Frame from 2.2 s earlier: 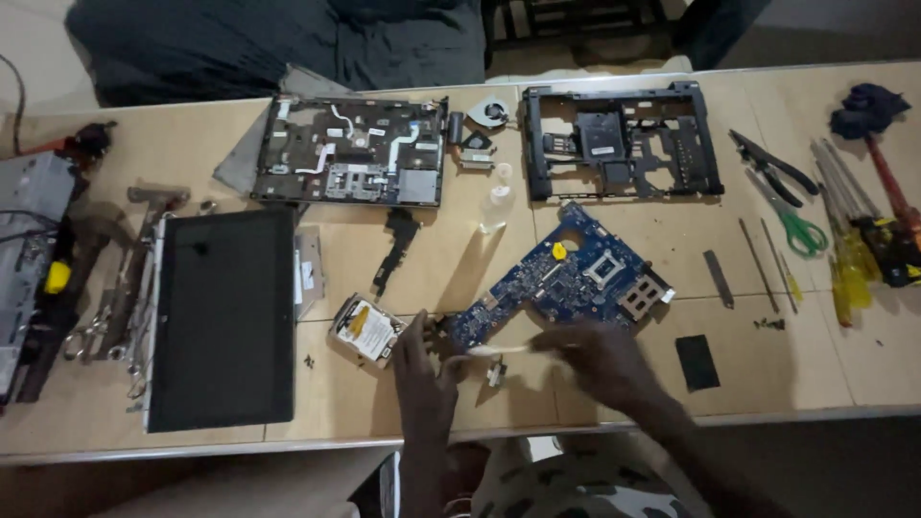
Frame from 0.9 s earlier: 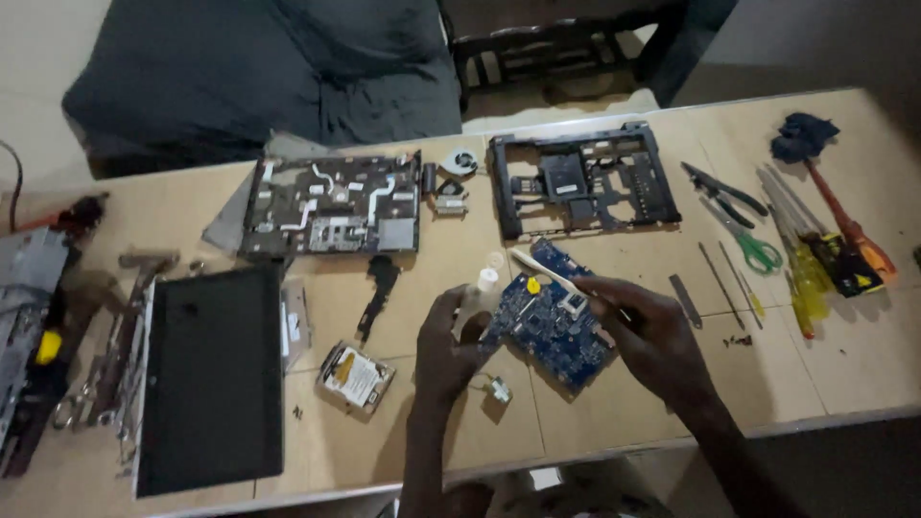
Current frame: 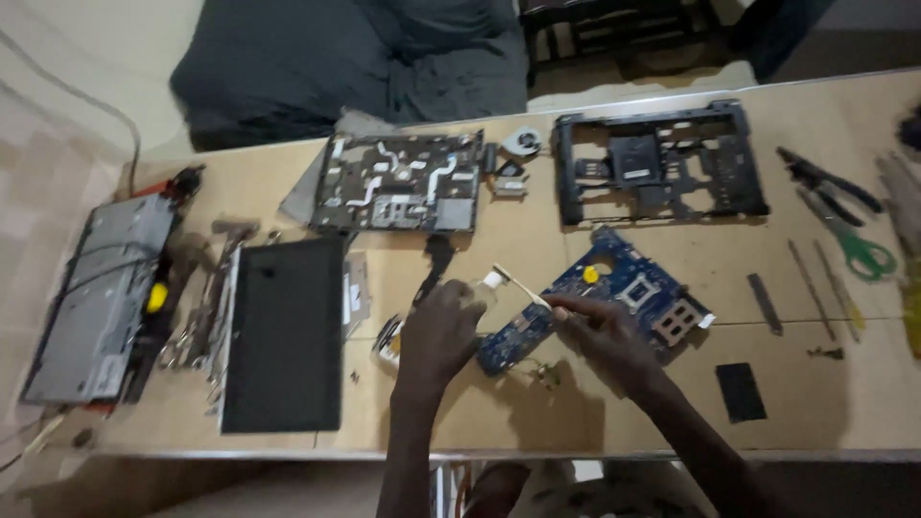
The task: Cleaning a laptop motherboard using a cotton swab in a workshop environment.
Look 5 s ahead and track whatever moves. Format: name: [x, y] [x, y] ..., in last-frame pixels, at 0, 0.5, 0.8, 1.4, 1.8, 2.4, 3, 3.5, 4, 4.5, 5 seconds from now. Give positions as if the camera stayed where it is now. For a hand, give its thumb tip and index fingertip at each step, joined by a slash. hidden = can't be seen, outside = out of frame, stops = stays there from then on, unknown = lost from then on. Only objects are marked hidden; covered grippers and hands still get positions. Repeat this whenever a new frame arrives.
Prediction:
white and green toothbrush: [531, 295] [559, 252] [568, 276] [572, 273] [585, 297] [576, 328] [579, 340] [548, 359] [526, 377] [519, 365] [537, 378]
small clear spray bottle: [482, 292] [481, 265] stops
left hand: [481, 305]/[472, 297] [490, 280]/[477, 255] [491, 280]/[470, 256] [494, 381]/[454, 352] [500, 377]/[464, 337] [491, 388]/[466, 345] [500, 389]/[469, 343] [500, 385]/[468, 344] [499, 387]/[465, 344] [497, 387]/[464, 340] [506, 390]/[465, 339]
right hand: [553, 311]/[537, 293] [584, 277]/[571, 258] [596, 298]/[580, 284] [602, 296]/[587, 276] [610, 324]/[598, 305] [610, 355]/[593, 336] [614, 381]/[591, 348] [587, 384]/[566, 367] [574, 391]/[544, 370] [565, 388]/[540, 369] [575, 387]/[549, 376]

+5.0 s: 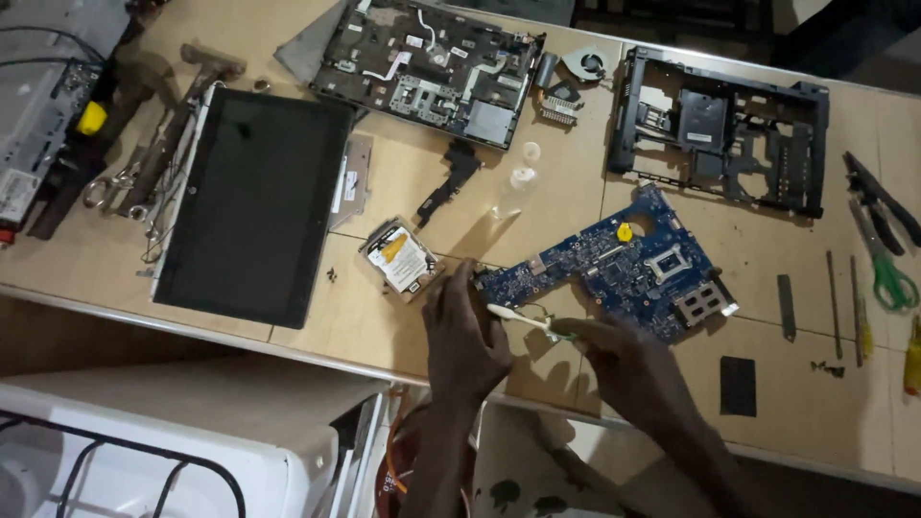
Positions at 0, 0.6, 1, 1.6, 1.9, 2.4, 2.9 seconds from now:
white and green toothbrush: [535, 322] [529, 309] [632, 275] [596, 227] [597, 229] [598, 196] [601, 198]
right hand: [574, 341]/[549, 323] [591, 325]/[558, 300] [677, 303]/[656, 275] [621, 235]/[614, 225] [624, 236]/[612, 223] [623, 214]/[610, 201] [627, 226]/[618, 205]

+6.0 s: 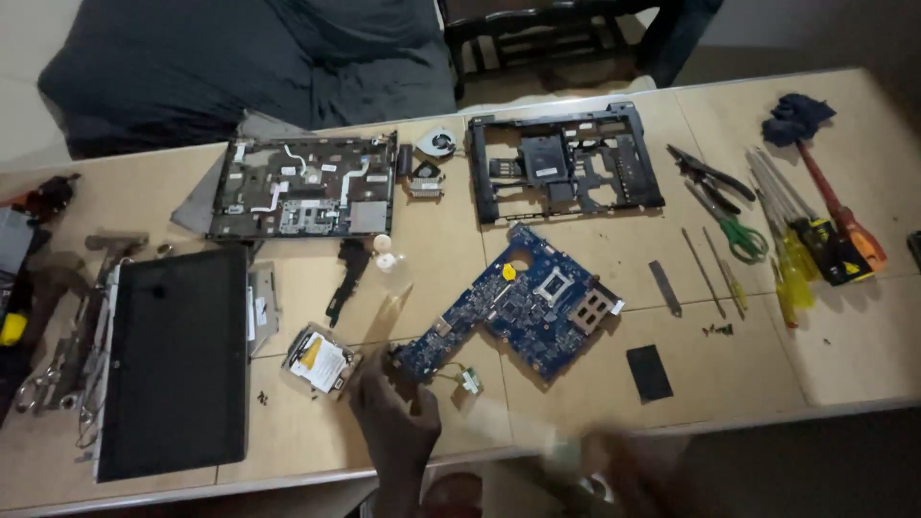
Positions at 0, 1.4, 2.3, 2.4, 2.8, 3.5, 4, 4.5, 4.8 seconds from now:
white and green toothbrush: [525, 436] [586, 345] [602, 338] [598, 330] [569, 381] [544, 344] [543, 336] [531, 330] [508, 335]
right hand: [608, 485]/[595, 501] [623, 375]/[607, 389] [623, 364]/[610, 339] [620, 364]/[607, 330] [588, 402]/[587, 412] [570, 376]/[552, 341] [566, 364]/[546, 331] [556, 354]/[537, 329] [537, 369]/[515, 340]

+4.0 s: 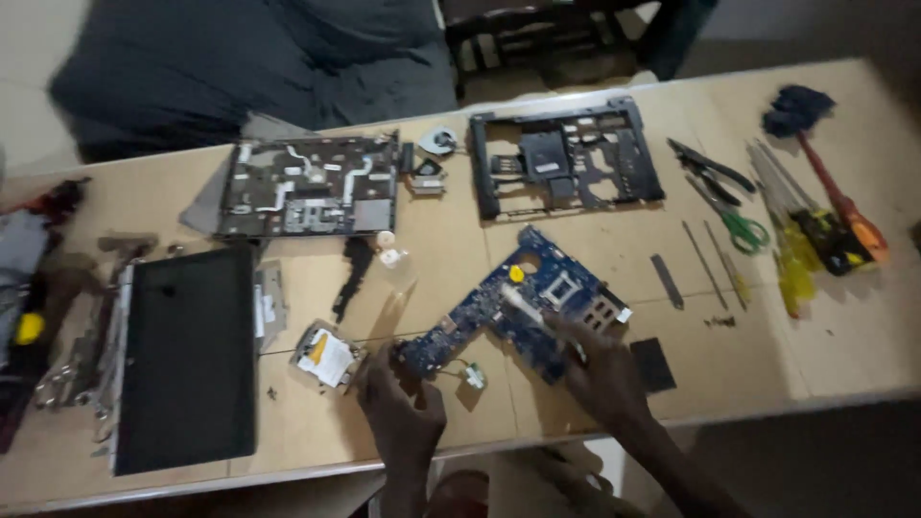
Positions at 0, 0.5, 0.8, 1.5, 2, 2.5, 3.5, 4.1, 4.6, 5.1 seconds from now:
white and green toothbrush: [545, 324] [534, 317] [510, 323] [513, 317] [547, 273] [575, 265] [605, 301] [587, 338] [654, 308] [710, 324]
right hand: [568, 351]/[548, 318] [558, 340]/[539, 316] [540, 356]/[517, 327] [543, 345]/[518, 322] [575, 295]/[549, 274] [588, 296]/[577, 267] [623, 332]/[611, 301] [615, 372]/[590, 340] [683, 346]/[666, 309] [733, 362]/[723, 338]

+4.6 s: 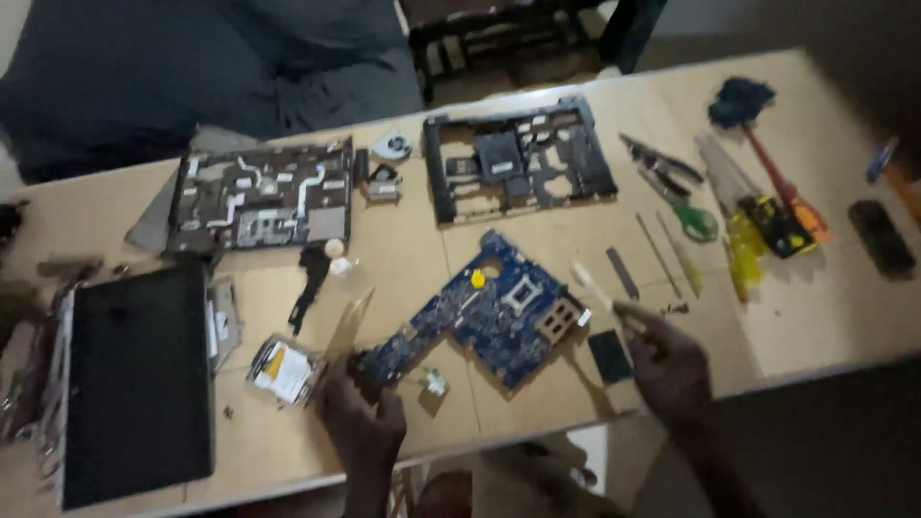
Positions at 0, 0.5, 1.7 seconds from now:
white and green toothbrush: [609, 302] [662, 314] [673, 335]
left hand: [378, 393]/[345, 353] [386, 387]/[346, 350] [400, 138]/[406, 121]
right hand: [638, 338]/[619, 302] [685, 350]/[675, 327] [683, 339]/[690, 358]

